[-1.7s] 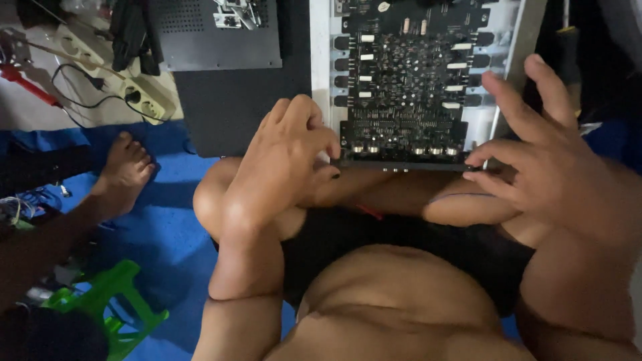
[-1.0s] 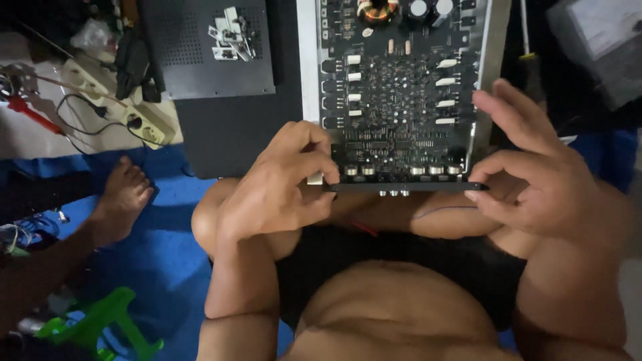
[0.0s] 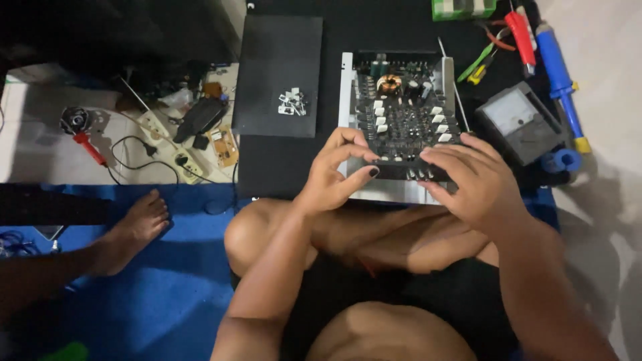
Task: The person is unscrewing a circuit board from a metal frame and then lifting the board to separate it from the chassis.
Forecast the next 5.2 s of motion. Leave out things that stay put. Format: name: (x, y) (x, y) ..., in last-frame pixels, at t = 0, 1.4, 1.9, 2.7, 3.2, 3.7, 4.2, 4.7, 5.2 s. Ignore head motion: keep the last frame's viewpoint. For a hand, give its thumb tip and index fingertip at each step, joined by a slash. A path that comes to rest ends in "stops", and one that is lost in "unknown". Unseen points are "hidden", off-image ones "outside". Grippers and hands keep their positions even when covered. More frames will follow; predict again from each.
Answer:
green circuit board: (403, 115) hidden hidden (463, 20) (470, 29) (478, 28) (487, 45) (467, 74) (450, 79)
silver metal chassis: (399, 135) (399, 135) (399, 135) (404, 142) (404, 142) (390, 153) (309, 95) (233, 71) (218, 76)
left hand: (371, 170)/(374, 160) (332, 121)/(333, 119) (336, 125)/(334, 120) (361, 151)/(347, 130) (357, 154)/(349, 131) (345, 160)/(339, 133) (279, 140)/(249, 111) (230, 126)/(193, 120) (212, 131)/(185, 127)

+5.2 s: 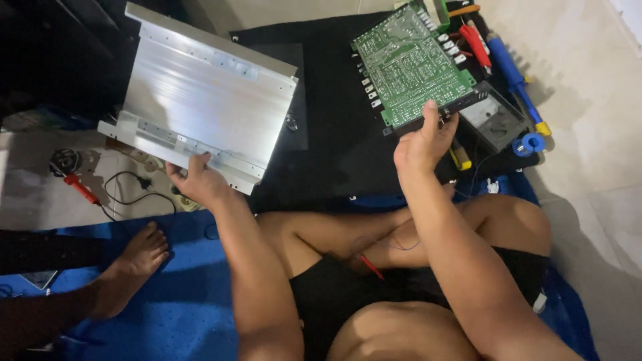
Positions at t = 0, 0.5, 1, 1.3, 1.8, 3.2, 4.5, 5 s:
green circuit board: (413, 68) (381, 80) (367, 84) (356, 79) stops
silver metal chassis: (206, 98) (202, 98) (209, 106) (228, 107) (316, 122) (447, 83) (459, 83) (458, 79)
bunch of small metal clips: (292, 122) (292, 122) (292, 122) (292, 122) (292, 122) (292, 122) (279, 119) (278, 121)
left hand: (202, 150)/(174, 150) (205, 149)/(174, 150) (203, 148)/(174, 149) (216, 148)/(185, 143) (271, 154)/(252, 124) (270, 125)/(257, 99) (260, 132)/(265, 116) (267, 133)/(267, 113)
right hand: (430, 91)/(455, 95) (403, 108)/(408, 116) (397, 128)/(397, 134) (395, 138)/(400, 134) (379, 153)/(367, 134) (481, 145)/(485, 102) (477, 139)/(479, 102) (478, 140)/(479, 102)

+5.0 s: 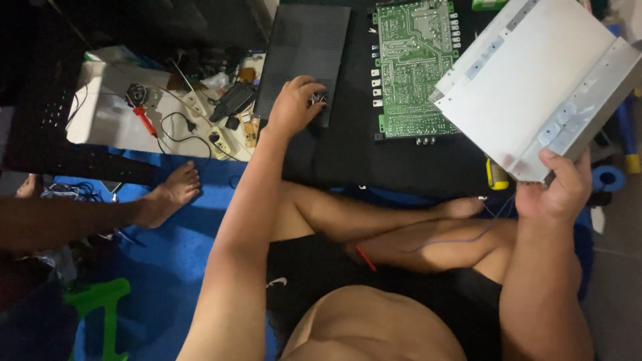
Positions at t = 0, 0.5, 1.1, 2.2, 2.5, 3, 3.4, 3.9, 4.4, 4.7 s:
silver metal chassis: (540, 85) (530, 89) (537, 90) (539, 78) (544, 70) (538, 78) (527, 85) (520, 85) (523, 81) (530, 78)
bunch of small metal clips: (317, 99) (316, 101) (316, 99) (324, 38) outside outside stops
left hand: (318, 108)/(322, 88) (314, 101)/(319, 96) (310, 102)/(316, 96) (317, 34)/(320, 28) outside outside (317, 89)/(317, 69) (321, 102)/(327, 90) (316, 101)/(321, 91) (317, 92)/(321, 84)
right hand: (547, 164)/(566, 119) (540, 165)/(565, 115) (543, 165)/(565, 117) (552, 163)/(572, 107) (556, 160)/(569, 119) (551, 160)/(567, 118) (548, 167)/(567, 117) (534, 170)/(553, 115) (538, 166)/(558, 112) (541, 164)/(560, 111)

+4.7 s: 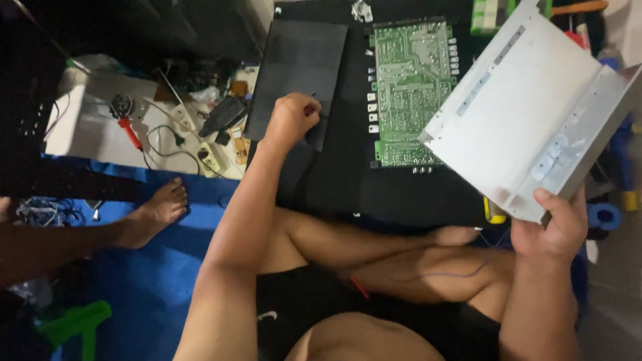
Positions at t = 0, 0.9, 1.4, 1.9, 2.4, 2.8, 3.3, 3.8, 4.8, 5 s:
silver metal chassis: (530, 115) (533, 101) (514, 122) (518, 127) (520, 130) (527, 126) (533, 119) (528, 109) (459, 117) (392, 126)
left hand: (314, 117)/(318, 108) (330, 17)/(332, 11) (258, 118)/(263, 104) (310, 124)/(316, 112) (310, 123)/(317, 111) (310, 123)/(312, 116) (322, 75)/(321, 71) (334, 29)/(332, 26) (336, 119)/(359, 116) (319, 125)/(340, 116)
right hand: (542, 203)/(560, 149) (544, 185)/(561, 138) (534, 207)/(559, 156) (534, 209)/(551, 159) (537, 211)/(557, 156) (537, 210)/(558, 156) (547, 209)/(563, 151) (550, 196)/(560, 147) (491, 200)/(506, 150) (434, 196)/(452, 146)

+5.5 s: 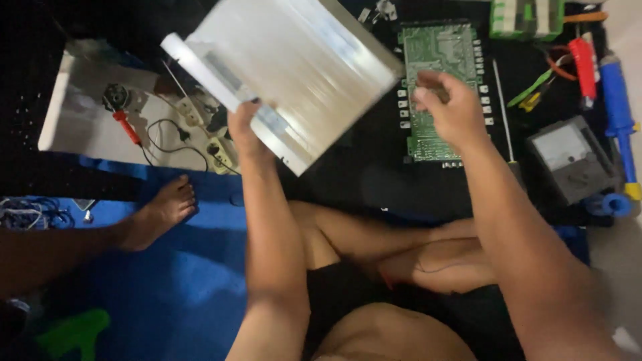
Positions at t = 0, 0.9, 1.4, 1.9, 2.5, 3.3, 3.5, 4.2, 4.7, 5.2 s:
silver metal chassis: (286, 70) (223, 76) (217, 69) (224, 66) (232, 61) (235, 74) (234, 73) (233, 71) (232, 60) (234, 67)
left hand: (259, 103)/(254, 94) (228, 101)/(225, 102) (228, 99)/(228, 104) (231, 98)/(228, 105) (241, 103)/(229, 98) (242, 104)/(229, 96) (240, 104)/(228, 100) (238, 100)/(235, 107) (238, 104)/(229, 98) (242, 98)/(230, 95)
right hand: (416, 90)/(417, 79) (336, 125)/(341, 117) (346, 121)/(356, 115) (350, 114)/(348, 108) (395, 13)/(397, 12) (378, 53)/(378, 49) (363, 108)/(369, 100) (358, 114)/(369, 109) (384, 29)/(381, 23) unknown

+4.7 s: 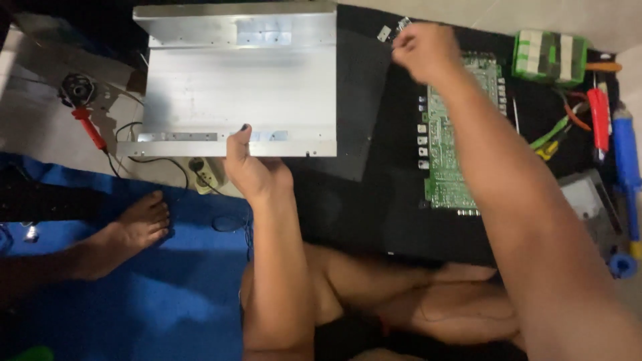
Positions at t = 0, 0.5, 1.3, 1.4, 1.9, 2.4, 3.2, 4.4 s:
silver metal chassis: (239, 80) (240, 87) (240, 82) (241, 79) (250, 70) (311, 79) (469, 196) (464, 227)
dark vented cover panel: (359, 110) (359, 110) (359, 110) (359, 110) (359, 110) (343, 109) (327, 108) (400, 182)
left hand: (244, 134)/(228, 120) (248, 127)/(229, 115) (245, 122)/(233, 123) (246, 124)/(234, 118) (253, 123)/(237, 109) (270, 134)/(269, 108) (286, 136)/(268, 126) (311, 209)/(313, 205)

